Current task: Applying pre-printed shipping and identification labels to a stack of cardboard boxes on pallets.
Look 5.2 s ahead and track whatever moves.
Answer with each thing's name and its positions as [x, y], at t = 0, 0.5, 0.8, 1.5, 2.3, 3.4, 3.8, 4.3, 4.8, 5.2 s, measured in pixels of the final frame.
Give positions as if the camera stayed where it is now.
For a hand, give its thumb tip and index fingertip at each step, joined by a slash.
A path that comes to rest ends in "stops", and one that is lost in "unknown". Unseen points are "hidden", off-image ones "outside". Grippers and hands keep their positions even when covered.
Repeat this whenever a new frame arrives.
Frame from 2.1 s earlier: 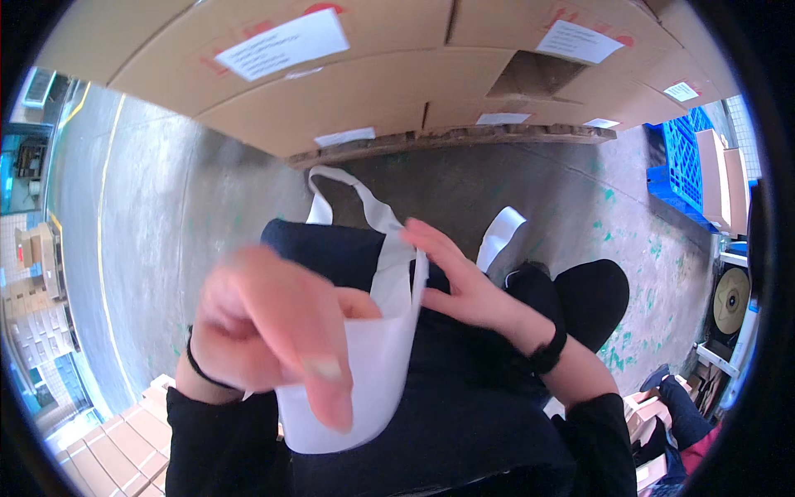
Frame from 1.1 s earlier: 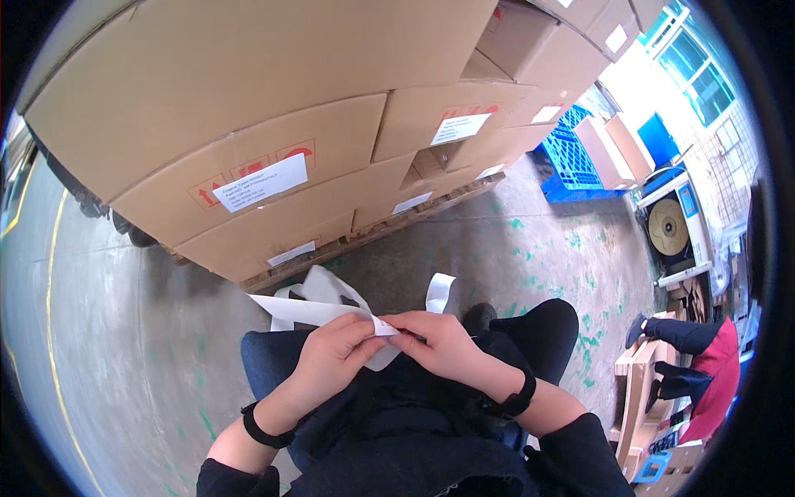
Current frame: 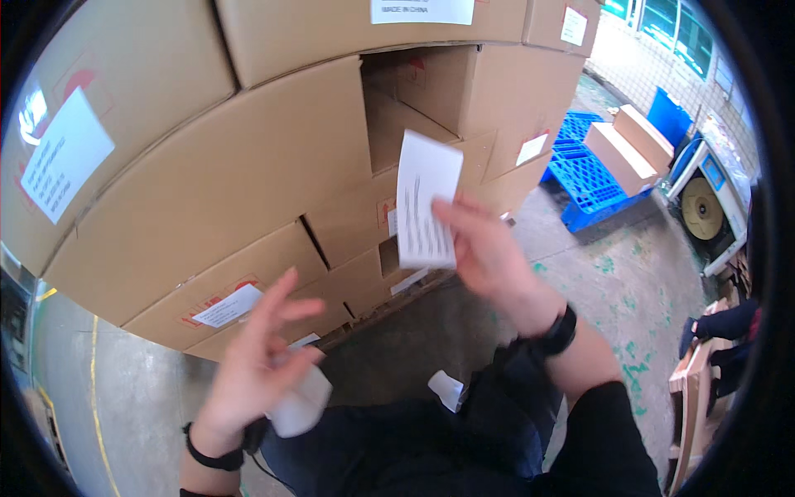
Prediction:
long white label backing strip: [301, 403] [246, 291] [251, 298] [256, 285] [296, 346] [350, 451] [292, 449] [335, 445] [283, 337] [281, 296]
white printed label: [427, 201] [332, 103] [320, 110] [312, 117] hidden hidden hidden hidden hidden hidden
white printed label: hidden hidden hidden hidden [289, 310] [354, 390] [469, 311] [387, 369] [477, 156] [399, 90]
left hand: [308, 349]/[291, 279] [219, 219]/[220, 231] [221, 227]/[221, 233] [223, 225]/[223, 233] [205, 240]/[228, 225] [375, 417]/[379, 399] [306, 410]/[302, 372] [378, 404]/[382, 367] [298, 268]/[294, 231] [269, 253]/[268, 223]
right hand: [434, 206]/[417, 198] [338, 97]/[332, 96] [329, 97]/[323, 97] [309, 102]/[308, 109] [404, 277]/[364, 256] [389, 414]/[382, 395] [492, 324]/[480, 326] [433, 351]/[426, 299] [527, 171]/[516, 158] [413, 99]/[405, 81]

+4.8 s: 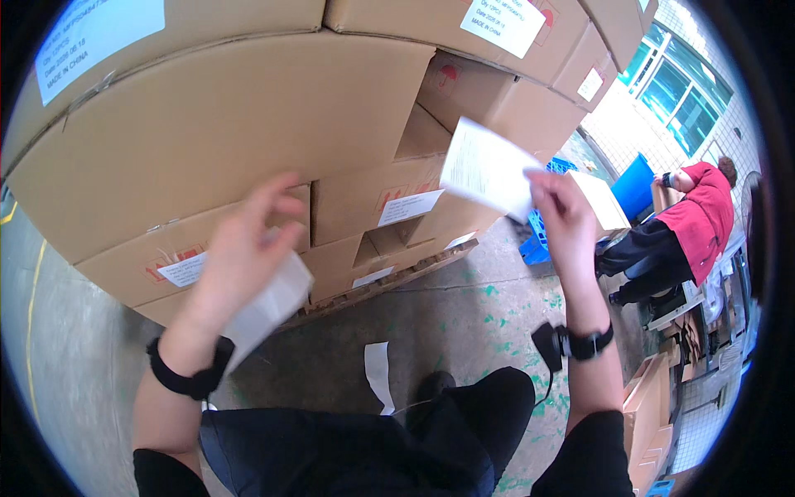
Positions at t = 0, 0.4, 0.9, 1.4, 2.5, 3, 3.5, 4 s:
long white label backing strip: [267, 311] [272, 264] [270, 264] [268, 264] [266, 263] [270, 261] [275, 256] [281, 257]
white printed label: [491, 170] [421, 91] [424, 81] [426, 73] [424, 81] [427, 78] [424, 75] [442, 76]
left hand: [299, 236]/[301, 196] [266, 214]/[275, 181] unknown
right hand: [532, 194]/[525, 180] [432, 103]/[428, 84] [426, 93]/[429, 80] [418, 78]/[421, 79] [433, 68]/[431, 61] [442, 82]/[448, 62] [417, 79]/[412, 68] [413, 79]/[406, 75]

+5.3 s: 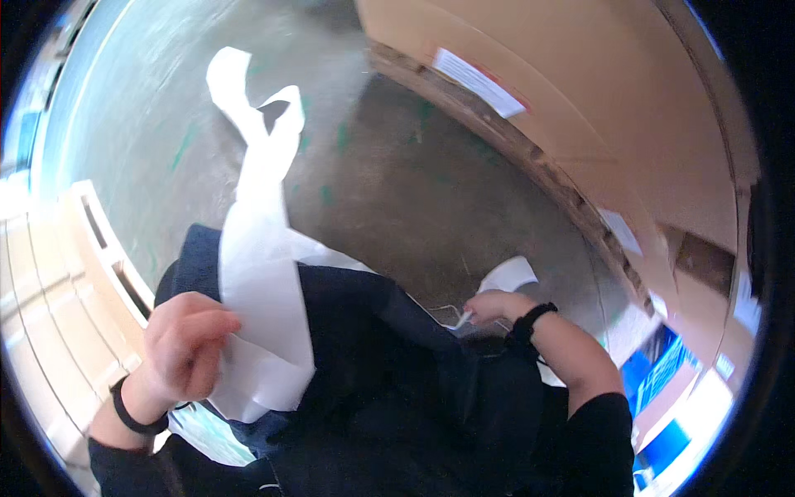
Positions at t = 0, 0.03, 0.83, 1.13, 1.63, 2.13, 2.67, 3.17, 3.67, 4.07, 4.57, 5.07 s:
long white label backing strip: [263, 292] [256, 295] [121, 451] hidden hidden hidden hidden hidden hidden hidden hidden hidden
left hand: [201, 321]/[224, 310] [202, 336]/[224, 329] outside unknown

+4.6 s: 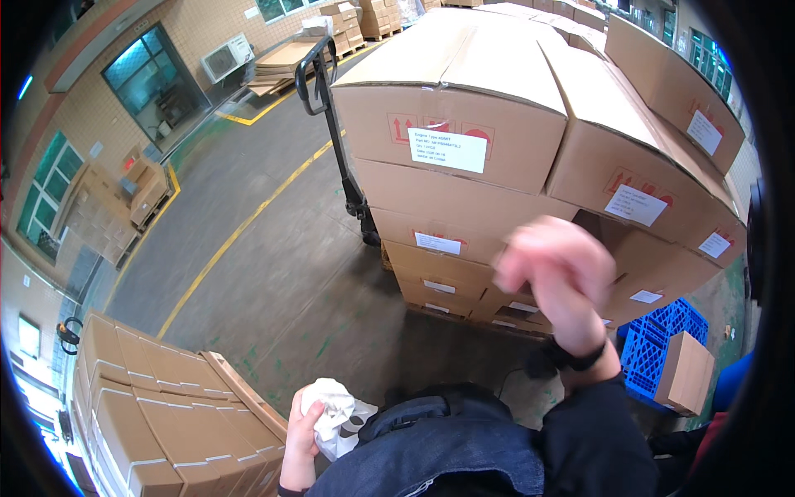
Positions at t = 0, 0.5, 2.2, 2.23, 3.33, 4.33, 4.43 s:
long white label backing strip: [335, 416] [354, 396] [343, 397] [344, 398] [339, 406] [346, 400] [345, 400]
left hand: [322, 403]/[316, 387] [343, 381]/[338, 364] [337, 391]/[329, 376] [337, 391]/[329, 377] [335, 402]/[322, 387] [341, 395]/[332, 381] [342, 395]/[333, 381]

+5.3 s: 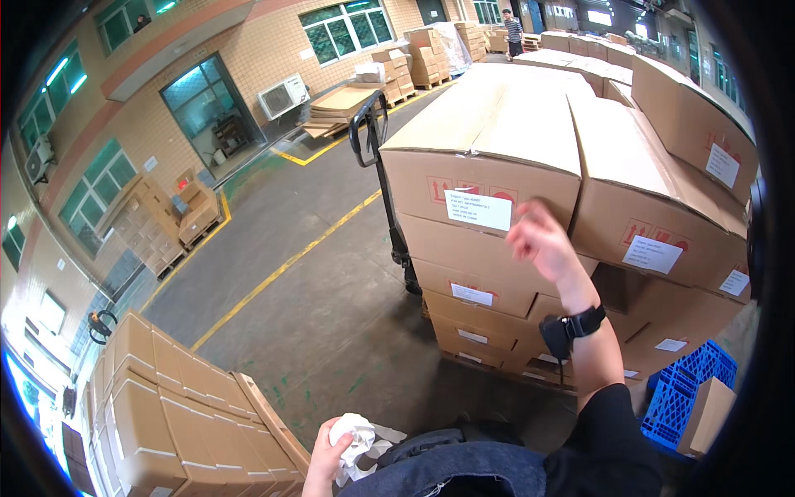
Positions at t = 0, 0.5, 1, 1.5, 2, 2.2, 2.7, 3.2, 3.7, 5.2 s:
long white label backing strip: [358, 445] [352, 446] [348, 446] [353, 443] [357, 444] [357, 445] [382, 423] [385, 417] [374, 423] [380, 422]
left hand: [351, 434]/[342, 420] [348, 441]/[339, 427] [348, 443]/[337, 428] [353, 440]/[343, 426] [358, 442]/[345, 425] [354, 437]/[344, 423] [380, 412]/[376, 394] [383, 407]/[381, 388] [371, 411]/[366, 395] [373, 409]/[367, 387]
right hand: [520, 227]/[514, 217] [434, 430]/[433, 431] [435, 434]/[430, 430] [440, 432]/[432, 427] [445, 430]/[433, 425] [437, 436]/[430, 431] [481, 446]/[471, 435] [480, 457]/[470, 441] [471, 452]/[460, 437] [552, 411]/[569, 401]

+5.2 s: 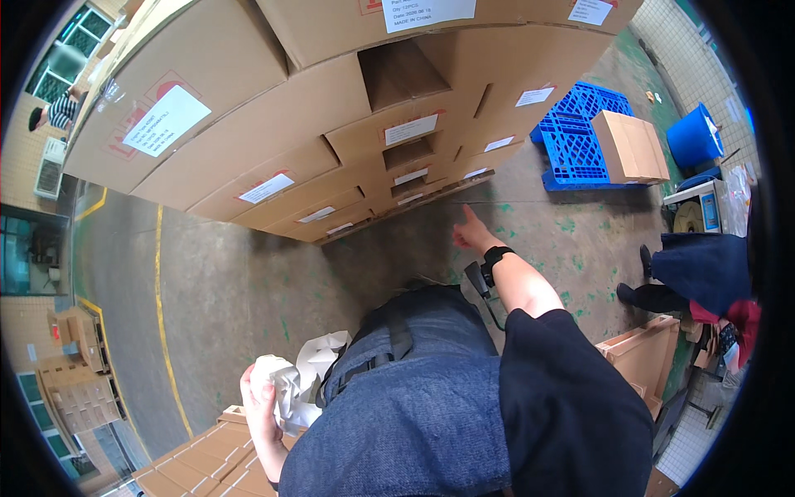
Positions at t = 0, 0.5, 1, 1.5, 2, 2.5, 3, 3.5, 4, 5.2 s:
long white label backing strip: [296, 384] [296, 386] [296, 383] [300, 374] [300, 399] [304, 404] [294, 400] [281, 395] [243, 370] [274, 348]
left hand: [273, 384]/[257, 362] [274, 386]/[260, 365] [277, 382]/[261, 362] [292, 375]/[279, 354] [292, 400]/[282, 384] [296, 408]/[287, 392] unknown
right hand: [455, 226]/[465, 205] [450, 179]/[464, 157] [430, 103]/[452, 69] [367, 225]/[357, 217] [344, 302]/[330, 298] [342, 311]/[328, 309] [340, 308]/[324, 306] [310, 334]/[274, 322] [250, 365]/[225, 351] [240, 326]/[219, 345]

